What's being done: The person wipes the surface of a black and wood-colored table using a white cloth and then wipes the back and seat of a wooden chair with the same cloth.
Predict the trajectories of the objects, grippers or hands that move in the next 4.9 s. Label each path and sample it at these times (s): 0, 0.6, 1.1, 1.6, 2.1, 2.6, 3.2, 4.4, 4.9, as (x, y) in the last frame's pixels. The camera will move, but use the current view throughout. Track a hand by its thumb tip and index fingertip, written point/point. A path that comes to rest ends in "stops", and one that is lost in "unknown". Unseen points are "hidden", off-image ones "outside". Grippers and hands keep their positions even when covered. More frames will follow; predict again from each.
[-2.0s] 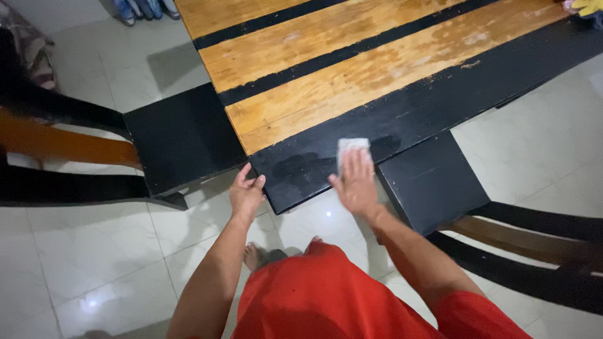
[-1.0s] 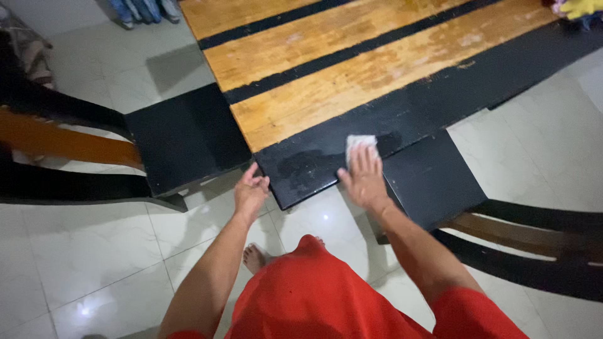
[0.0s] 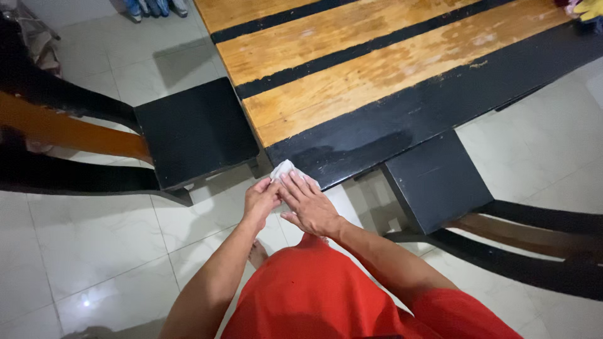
white cloth: (287, 175) (385, 138) (344, 139) (321, 140) (357, 121) (280, 147) (370, 114) (318, 116) (315, 106)
left hand: (277, 181)/(279, 178) (283, 185)/(273, 176) (284, 183)/(276, 175) (281, 182)/(274, 175) (279, 183)/(276, 176) (273, 176)/(271, 167) (282, 183)/(272, 159) (264, 176)/(260, 149) (269, 166)/(262, 143)
right hand: (283, 215)/(283, 184) (371, 160)/(382, 136) (321, 164)/(334, 138) (316, 171)/(316, 143) (333, 139)/(347, 116) (283, 180)/(276, 154) (346, 128)/(362, 109) (312, 143)/(315, 118) (295, 130)/(304, 106)

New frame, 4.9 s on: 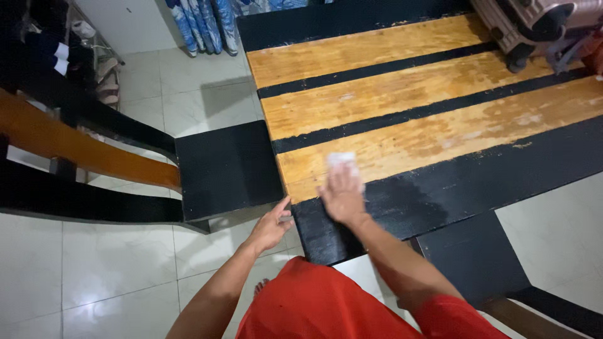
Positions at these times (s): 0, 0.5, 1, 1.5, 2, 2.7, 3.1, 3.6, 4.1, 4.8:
white cloth: (343, 167) (332, 159) (391, 143) (298, 149) (380, 131) (298, 145) (384, 132) (340, 153) (385, 149) (362, 160)
left hand: (291, 223)/(286, 197) (292, 218)/(286, 193) (295, 219)/(284, 189) (295, 213)/(287, 187) (303, 211)/(296, 182) (302, 212)/(294, 179) (307, 218)/(295, 178) (299, 217)/(293, 179) stops
right hand: (320, 188)/(331, 165) (329, 186)/(328, 163) (363, 152)/(380, 136) (289, 176)/(291, 153) (365, 145)/(373, 129) (296, 172)/(294, 148) (370, 148)/(378, 131) (321, 180)/(330, 156) (382, 176)/(383, 153) (341, 187)/(350, 163)

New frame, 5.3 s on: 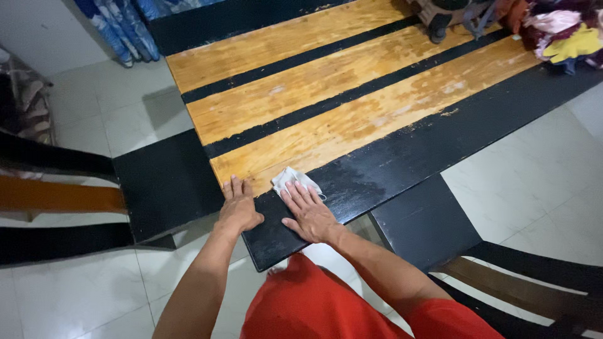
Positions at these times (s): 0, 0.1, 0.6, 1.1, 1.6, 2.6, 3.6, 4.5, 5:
white cloth: (293, 183) (294, 183) (304, 175) (403, 137) (336, 160) (405, 141) (389, 147) (349, 171) (405, 147)
left hand: (261, 220)/(243, 178) (262, 220)/(245, 177) (267, 218)/(249, 179) (276, 211)/(252, 179) (291, 220)/(254, 182) (289, 220)/(252, 181) (291, 221)/(254, 182) (324, 214)/(302, 176) (325, 212)/(303, 176)
right hand: (285, 222)/(285, 191) (284, 221)/(285, 191) (295, 208)/(293, 180) (385, 156)/(391, 134) (319, 192)/(322, 164) (381, 156)/(392, 136) (378, 173)/(377, 149) (341, 204)/(340, 175) (393, 173)/(394, 148)

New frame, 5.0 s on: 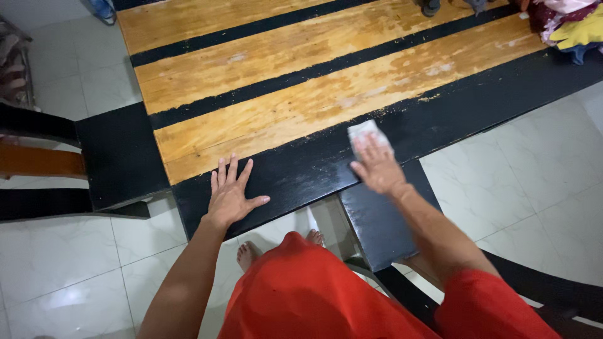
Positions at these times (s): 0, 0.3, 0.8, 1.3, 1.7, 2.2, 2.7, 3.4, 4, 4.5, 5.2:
white cloth: (368, 137) (403, 132) (320, 160) (379, 142) (403, 139) (315, 176) (396, 149) (296, 181) (371, 157) (434, 128) (432, 115)
left hand: (269, 202)/(251, 161) (269, 202)/(251, 161) (269, 201)/(251, 159) (269, 201)/(250, 160) (269, 202)/(251, 161) (268, 203)/(249, 159) (266, 205)/(247, 162) (263, 205)/(245, 161) (310, 190)/(303, 145) (347, 157)/(344, 115) (349, 148)/(341, 100)
right hand: (353, 165)/(357, 138) (377, 145)/(393, 126) (299, 194)/(308, 162) (364, 170)/(370, 143) (373, 154)/(392, 133) (300, 214)/(303, 180) (373, 169)/(384, 145) (274, 216)/(284, 183) (351, 185)/(360, 157) (412, 151)/(424, 127) (404, 135)/(418, 115)

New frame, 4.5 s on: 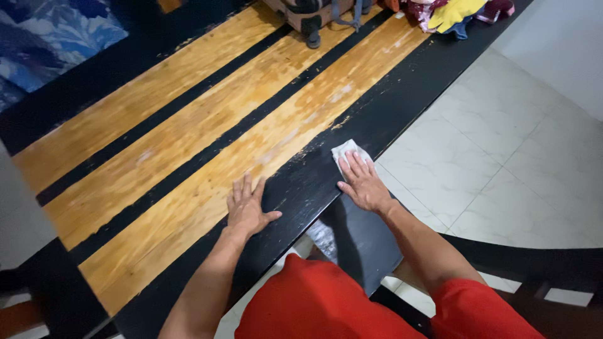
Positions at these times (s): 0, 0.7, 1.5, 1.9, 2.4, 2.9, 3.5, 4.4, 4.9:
white cloth: (351, 156) (348, 141) (361, 126) (303, 150) (320, 140) (360, 114) (280, 153) (243, 162) (294, 112)
left hand: (280, 217)/(262, 177) (281, 205)/(257, 161) (283, 204)/(258, 162) (283, 203)/(257, 162) (281, 204)/(259, 163) (279, 206)/(258, 165) (281, 205)/(248, 164) (225, 220)/(177, 195) (227, 220)/(179, 195)
right hand: (340, 185)/(342, 158) (330, 169)/(336, 145) (342, 145)/(350, 125) (286, 181)/(290, 156) (312, 169)/(306, 148) (335, 132)/(348, 112) (283, 185)/(272, 164) (237, 198)/(232, 171) (287, 139)/(285, 117)

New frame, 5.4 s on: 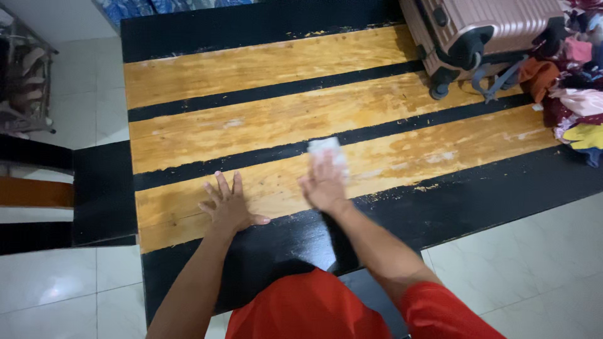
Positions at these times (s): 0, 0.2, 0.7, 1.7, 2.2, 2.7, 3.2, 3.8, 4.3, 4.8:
white cloth: (327, 153) (280, 166) (335, 149) (273, 162) (383, 133) (318, 130) (317, 131) (365, 126) (270, 136) (366, 111)
left hand: (270, 222)/(237, 173) (270, 221)/(236, 173) (269, 222)/(236, 175) (268, 224)/(236, 175) (267, 225)/(235, 176) (267, 226)/(235, 175) (267, 226)/(235, 176) (253, 205)/(226, 162) stops
right hand: (302, 182)/(314, 156) (260, 198)/(267, 168) (321, 177)/(323, 152) (261, 194)/(261, 166) (364, 150)/(372, 130) (294, 153)/(306, 132) (305, 160)/(304, 135) (337, 137)/(354, 121) (257, 167)/(257, 141) (347, 131)/(351, 114)

